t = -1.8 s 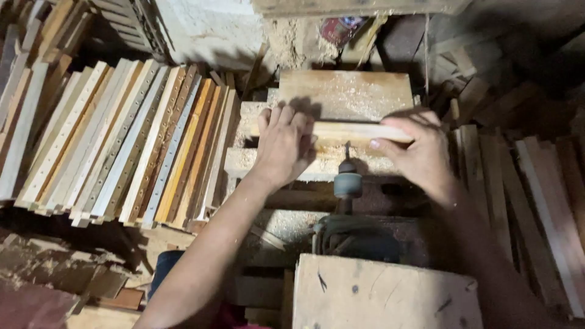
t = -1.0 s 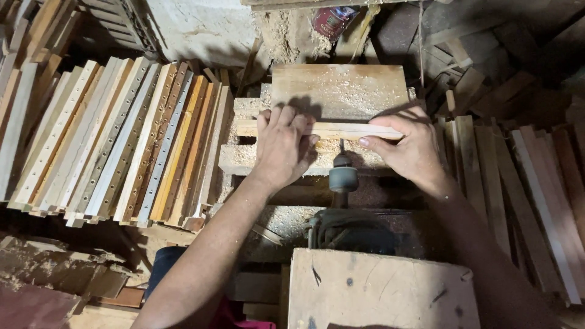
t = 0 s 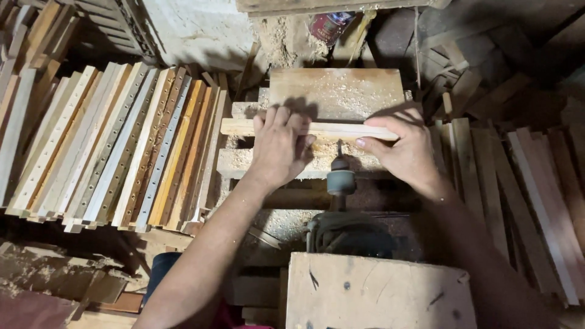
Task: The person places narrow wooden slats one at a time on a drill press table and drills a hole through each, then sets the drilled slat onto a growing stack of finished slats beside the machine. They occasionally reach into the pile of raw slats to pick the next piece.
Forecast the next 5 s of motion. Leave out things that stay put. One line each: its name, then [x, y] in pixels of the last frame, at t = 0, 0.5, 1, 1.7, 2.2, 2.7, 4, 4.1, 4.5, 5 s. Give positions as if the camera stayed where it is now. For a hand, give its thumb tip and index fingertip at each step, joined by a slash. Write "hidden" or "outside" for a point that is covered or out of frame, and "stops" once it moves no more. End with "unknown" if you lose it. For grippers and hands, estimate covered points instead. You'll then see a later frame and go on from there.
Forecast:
pale tan wooden slat: [311, 130] [310, 133] [309, 134] [295, 130] [295, 133] [287, 128] [278, 133] [275, 130] [265, 129] [264, 134]
right hand: [360, 142]/[369, 123] [357, 144]/[365, 125] [359, 147]/[367, 125] [358, 140]/[362, 126] [358, 143]/[363, 127] [357, 138]/[363, 116] [353, 146]/[359, 124] [355, 140]/[360, 118] [353, 140]/[355, 124] [356, 145]/[357, 130]

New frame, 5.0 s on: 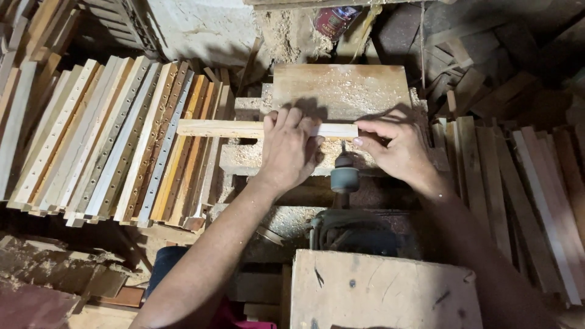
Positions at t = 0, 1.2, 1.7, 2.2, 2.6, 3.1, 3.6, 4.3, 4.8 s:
pale tan wooden slat: [268, 130] [280, 125] [203, 136] [53, 136] [53, 140] [67, 140] stops
olive-brown wooden slat: [473, 177] [473, 177] [473, 177] [473, 177] [473, 177] [473, 177] [473, 177] [479, 208] [484, 204]
left hand: [321, 143]/[315, 131] [262, 174]/[247, 133] [178, 197]/[182, 170] [97, 192]/[57, 179] [71, 169]/[54, 173] [184, 141]/[173, 125] [364, 169]/[380, 131] [460, 206]/[463, 181] [464, 209]/[455, 171]
right hand: [360, 142]/[360, 127] [385, 119]/[389, 105] [231, 119]/[236, 127] [57, 103]/[84, 109] [75, 106]/[99, 107] [220, 122]/[218, 108] [488, 162]/[495, 146] [464, 210]/[473, 203] [469, 208]/[473, 202]

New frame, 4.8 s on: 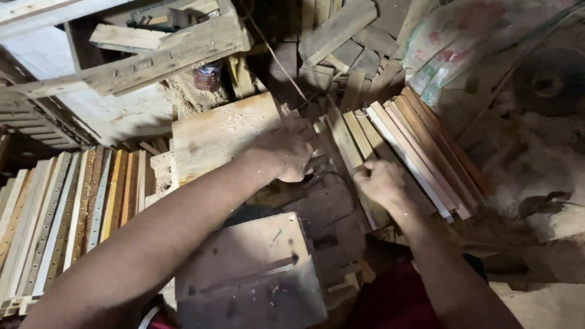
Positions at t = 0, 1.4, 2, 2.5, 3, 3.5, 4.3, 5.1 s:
olive-brown wooden slat: [357, 168] [262, 137] [264, 136] [263, 138] [261, 140] [261, 141] [252, 143] [252, 146]
left hand: [311, 175]/[304, 152] [222, 168]/[218, 162] [222, 169]/[218, 160] [220, 168]/[215, 163] [222, 167]/[215, 159] [222, 170]/[217, 166] [213, 177]/[206, 165] [211, 182]/[206, 165]
right hand: [353, 175]/[360, 170] [244, 156]/[246, 139] [247, 154]/[253, 138] [248, 156]/[255, 140] [239, 159]/[245, 144] [236, 162]/[242, 146] [245, 156]/[254, 138] [251, 159]/[258, 142]

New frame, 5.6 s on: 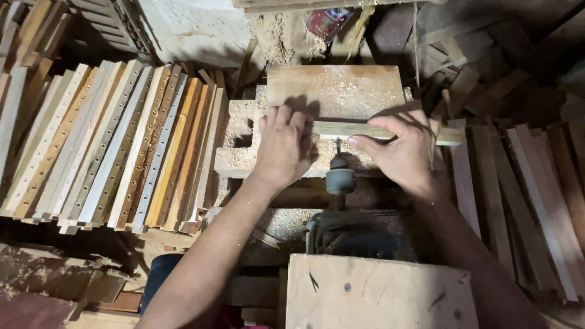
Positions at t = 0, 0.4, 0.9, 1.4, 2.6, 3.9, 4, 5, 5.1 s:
olive-brown wooden slat: [373, 133] [372, 135] [357, 129] [352, 132] [337, 131] [321, 134] [320, 132] [306, 134] [306, 134]
right hand: [350, 141]/[368, 125] [351, 142]/[367, 129] [365, 141]/[382, 123] [361, 143]/[377, 128] [358, 141]/[374, 125] [358, 146]/[372, 128] [360, 145]/[372, 126] [354, 146]/[364, 128] [353, 147]/[364, 129]

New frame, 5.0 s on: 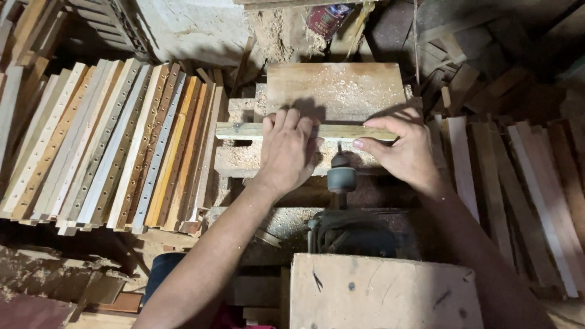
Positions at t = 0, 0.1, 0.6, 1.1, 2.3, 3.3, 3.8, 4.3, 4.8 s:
olive-brown wooden slat: [307, 133] [307, 132] [296, 127] [294, 132] [279, 131] [263, 130] [263, 132] [258, 68] [386, 125]
left hand: [318, 146]/[311, 133] [318, 149]/[311, 132] [319, 146]/[311, 126] [318, 152]/[309, 132] [319, 151]/[310, 132] [320, 147]/[310, 131] [321, 147]/[312, 134] [239, 77]/[186, 34] [309, 133]/[307, 110]
right hand: [355, 144]/[365, 126] [355, 145]/[365, 127] [356, 138]/[364, 122] [354, 142]/[364, 125] [353, 143]/[360, 122] [351, 141]/[351, 124] [353, 144]/[353, 128] [380, 109]/[395, 75] [381, 135]/[379, 111]

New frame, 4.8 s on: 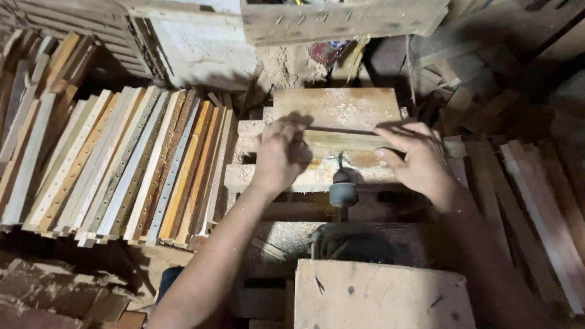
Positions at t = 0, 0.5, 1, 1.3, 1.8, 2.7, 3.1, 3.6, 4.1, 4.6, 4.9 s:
olive-brown wooden slat: [382, 143] [411, 147] [412, 147] [411, 147] [411, 148] [402, 148] [401, 148] [401, 149] [401, 148] [386, 149] [387, 150]
left hand: [311, 151]/[310, 130] [325, 162]/[325, 147] [329, 163]/[327, 149] [331, 161]/[326, 151] [329, 165]/[326, 153] [314, 166]/[314, 149] [314, 168]/[314, 151] [318, 168]/[314, 156] [321, 161]/[317, 149] [318, 166]/[313, 149] [317, 174]/[313, 150]
right hand: [379, 153]/[375, 131] [361, 155]/[372, 140] [364, 155]/[374, 140] [364, 156]/[374, 141] [362, 157]/[373, 143] [368, 155]/[381, 140] [369, 157]/[382, 143] [370, 159]/[383, 145] [356, 157]/[370, 141] stops

